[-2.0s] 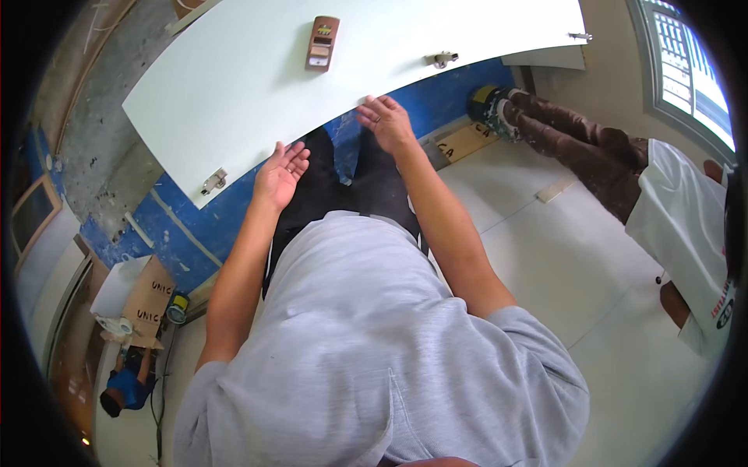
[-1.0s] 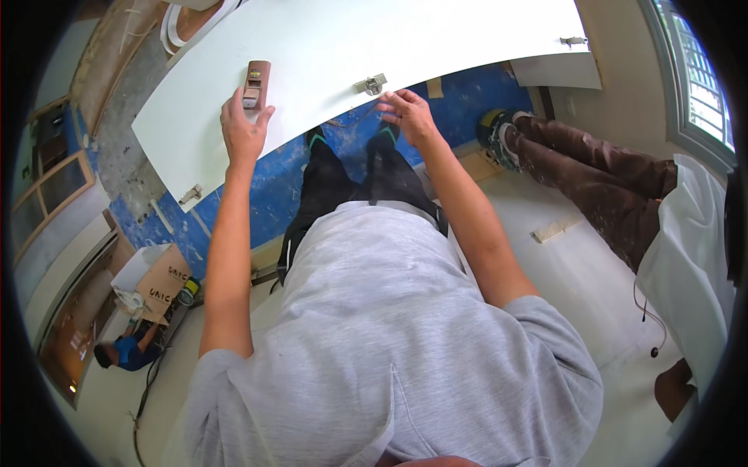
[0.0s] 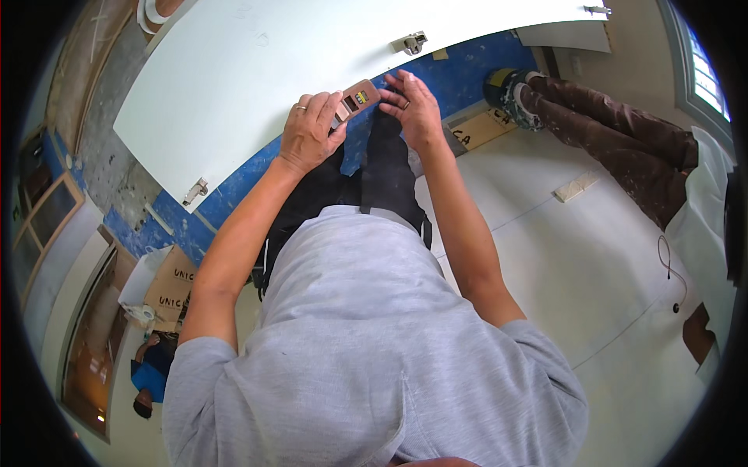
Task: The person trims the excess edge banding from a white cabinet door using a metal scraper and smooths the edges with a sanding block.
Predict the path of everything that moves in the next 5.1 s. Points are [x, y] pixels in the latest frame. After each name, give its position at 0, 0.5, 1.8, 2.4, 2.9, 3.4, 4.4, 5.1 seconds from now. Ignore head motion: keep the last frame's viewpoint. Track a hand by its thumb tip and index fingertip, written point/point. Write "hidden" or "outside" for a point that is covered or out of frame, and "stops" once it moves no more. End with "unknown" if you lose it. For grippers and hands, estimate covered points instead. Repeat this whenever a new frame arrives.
small wooden hand plane: [353, 103] [360, 96] [411, 67] [457, 51] [395, 123] [382, 99] [364, 94] [400, 73]
left hand: [340, 124]/[340, 92] [345, 116]/[354, 82] [402, 87]/[418, 55] [452, 65]/[464, 42] [383, 139]/[392, 105] [368, 117]/[375, 84] [356, 111]/[360, 82] [393, 91]/[400, 61]
right hand: [409, 75]/[396, 73] [443, 52]/[434, 49] [472, 34]/[459, 34] [495, 39]/[463, 34] [433, 70]/[427, 64] [419, 64]/[409, 64] [381, 91]/[388, 83] [421, 70]/[424, 65]

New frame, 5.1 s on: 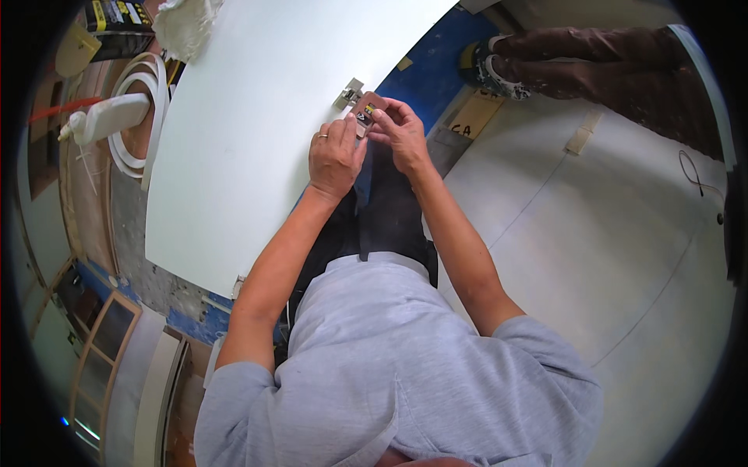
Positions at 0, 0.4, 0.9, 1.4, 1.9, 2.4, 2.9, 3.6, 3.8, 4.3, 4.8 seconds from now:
small wooden hand plane: [365, 114] [370, 104] [382, 87] [364, 121] [360, 106] [362, 105] [369, 99] [380, 78] [391, 66] [394, 60] [393, 59]
left hand: [361, 141]/[352, 114] [368, 130]/[357, 104] [378, 106]/[374, 84] [360, 149]/[350, 119] [361, 133]/[349, 106] [358, 129]/[350, 102] [368, 123]/[357, 96] [381, 102]/[370, 75] [390, 90]/[380, 60] [388, 82]/[380, 52] [390, 79]/[382, 50]
right hand: [376, 110]/[379, 101] [382, 100]/[382, 93] [395, 83]/[395, 79] [376, 117]/[377, 110] [367, 104]/[371, 97] [376, 95]/[375, 92] [402, 37]/[386, 46] [425, 5]/[404, 12] [424, 6]/[402, 14] [435, 1]/[411, 7] outside

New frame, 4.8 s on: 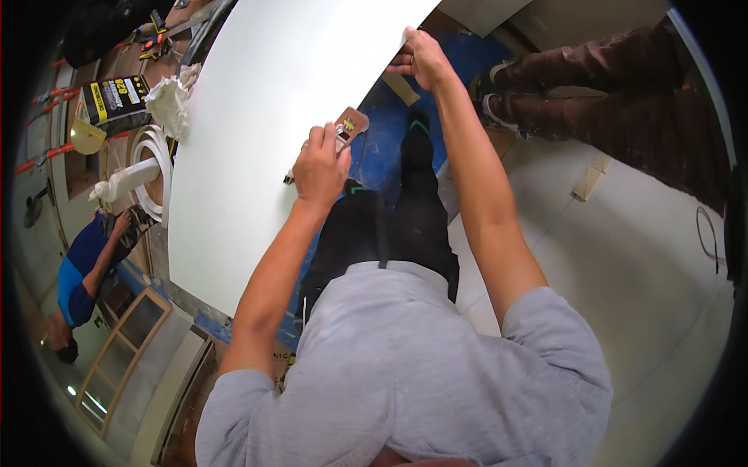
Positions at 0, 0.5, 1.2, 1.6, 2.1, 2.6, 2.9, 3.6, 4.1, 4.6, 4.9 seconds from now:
small wooden hand plane: [345, 130] [375, 95] [345, 200] [348, 181] [353, 126] [367, 101] [368, 99] [364, 108] [391, 57] [311, 123] [322, 121]
left hand: [345, 150]/[332, 123] [378, 117]/[360, 92] [349, 215]/[331, 192] [351, 197]/[330, 176] [356, 142]/[338, 119] [370, 115]/[354, 93] [371, 113]/[355, 91] [366, 121]/[352, 97] [394, 71]/[381, 46] [324, 131]/[303, 124] [336, 129]/[314, 119]
right hand: [406, 25]/[396, 32] [408, 30]/[397, 36] [340, 138]/[344, 124] [393, 66]/[385, 77] outside outside outside outside outside [349, 110]/[354, 105] [457, 35]/[441, 38]

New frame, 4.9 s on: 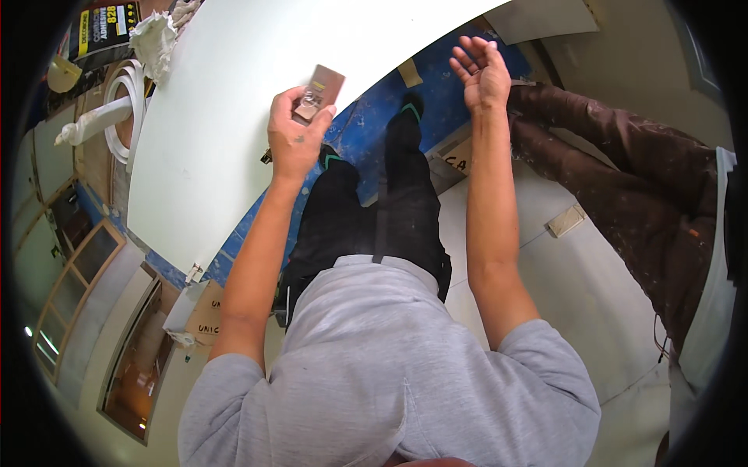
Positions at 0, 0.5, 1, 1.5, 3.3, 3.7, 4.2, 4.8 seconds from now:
small wooden hand plane: [317, 96] [375, 84] [374, 87] [387, 80] [481, 129] [543, 38] outside [574, 3]
left hand: [329, 108]/[308, 91] [372, 102]/[378, 71] [371, 101]/[382, 72] [380, 95]/[396, 68] [347, 102]/[366, 86] [365, 72]/[369, 55] outside outside
right hand: [492, 45]/[473, 40] outside outside outside [481, 145]/[484, 117] [547, 34]/[558, 29] outside outside/[591, 2]

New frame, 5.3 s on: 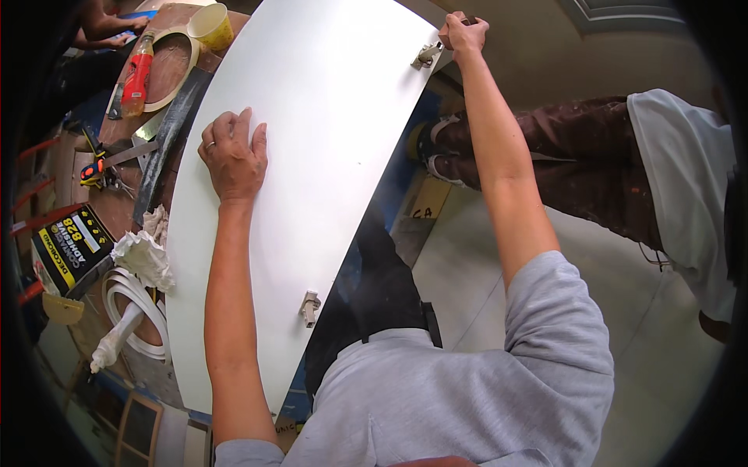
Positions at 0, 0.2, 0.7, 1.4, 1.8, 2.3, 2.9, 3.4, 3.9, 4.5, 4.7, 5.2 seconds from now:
small wooden hand plane: [458, 32] [467, 34] [461, 33] [454, 41] [447, 54] [429, 80] [395, 145] [429, 216] [495, 335] [449, 214] [460, 214] [477, 224]
thin white edge banding shaving: hidden hidden hidden hidden hidden hidden hidden [395, 191] [403, 185] [412, 178] [434, 186] [473, 203]
left hand: [260, 128]/[247, 111] [265, 125]/[252, 109] [262, 128]/[249, 113] [258, 128]/[246, 113] [258, 126]/[248, 112] [257, 125]/[247, 112] [256, 122]/[246, 109] [255, 126]/[245, 112] [257, 127]/[247, 113] [385, 174]/[381, 162] [381, 168]/[378, 167] [458, 206]/[470, 186]
right hand: [446, 18]/[475, 21] [457, 18]/[472, 20] [454, 15]/[466, 17] [449, 24]/[457, 24] [439, 39]/[456, 39] [421, 69]/[441, 65] [389, 138]/[414, 125] [430, 203]/[433, 191] [482, 331]/[478, 327] [449, 206]/[457, 188] [469, 200]/[463, 182] [492, 206]/[469, 193]

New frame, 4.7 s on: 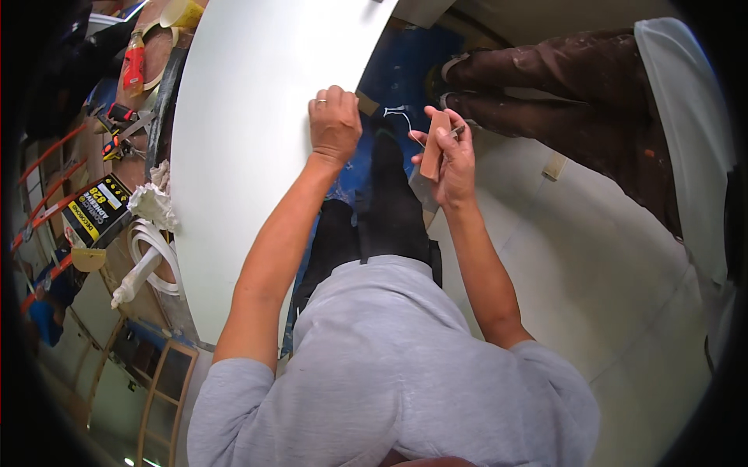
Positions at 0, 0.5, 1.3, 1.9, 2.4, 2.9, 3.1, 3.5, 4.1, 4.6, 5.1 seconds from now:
small wooden hand plane: [436, 145] [455, 157] [466, 135] [446, 40] outside outside outside outside outside outside [406, 8]
thin white edge banding shaving: [404, 116] [449, 133] [382, 214] hidden hidden hidden hidden hidden hidden hidden hidden
left hand: [356, 103]/[352, 102] [427, 135]/[439, 112] [374, 216]/[383, 193] [366, 110]/[372, 79] [217, 113]/[200, 96] [201, 124]/[183, 112] stops
right hand: [442, 129]/[442, 111] [474, 137]/[444, 122] [480, 120]/[466, 111] [450, 22]/[449, 22] outside outside outside outside outside outside outside

